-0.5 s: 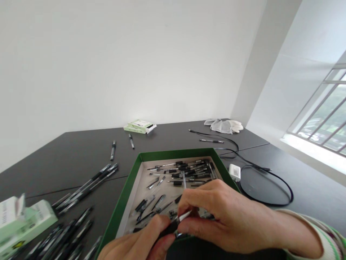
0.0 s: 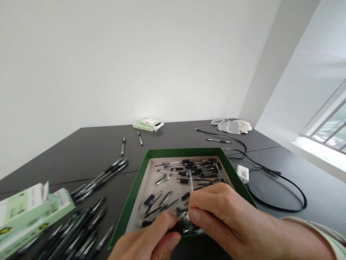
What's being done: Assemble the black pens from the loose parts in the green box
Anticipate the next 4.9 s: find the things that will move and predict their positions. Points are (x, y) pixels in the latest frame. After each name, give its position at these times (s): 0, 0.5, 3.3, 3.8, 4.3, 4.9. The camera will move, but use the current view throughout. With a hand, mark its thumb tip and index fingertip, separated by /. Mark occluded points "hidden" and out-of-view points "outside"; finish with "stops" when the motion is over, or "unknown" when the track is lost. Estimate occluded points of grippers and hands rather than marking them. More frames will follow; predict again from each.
black gel pen: (178, 226) (160, 198) (159, 221) hidden hidden hidden
right hand: (190, 227)/(212, 231) (191, 197)/(203, 210) (176, 227)/(176, 217) (177, 246)/(170, 205) (198, 239)/(193, 238) (207, 246)/(200, 243)

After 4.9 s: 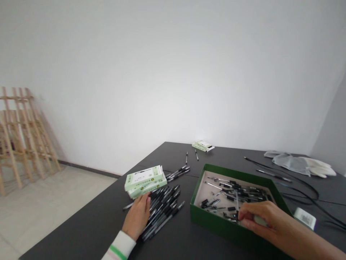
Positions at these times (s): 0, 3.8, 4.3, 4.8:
bunch of black pens: (161, 209) (159, 190) (160, 193) (160, 195)
left hand: (152, 200)/(151, 194) (165, 194)/(160, 187) unknown
right hand: (244, 221)/(240, 224) (196, 217)/(188, 239) (209, 232)/(203, 244) (220, 192)/(217, 187)

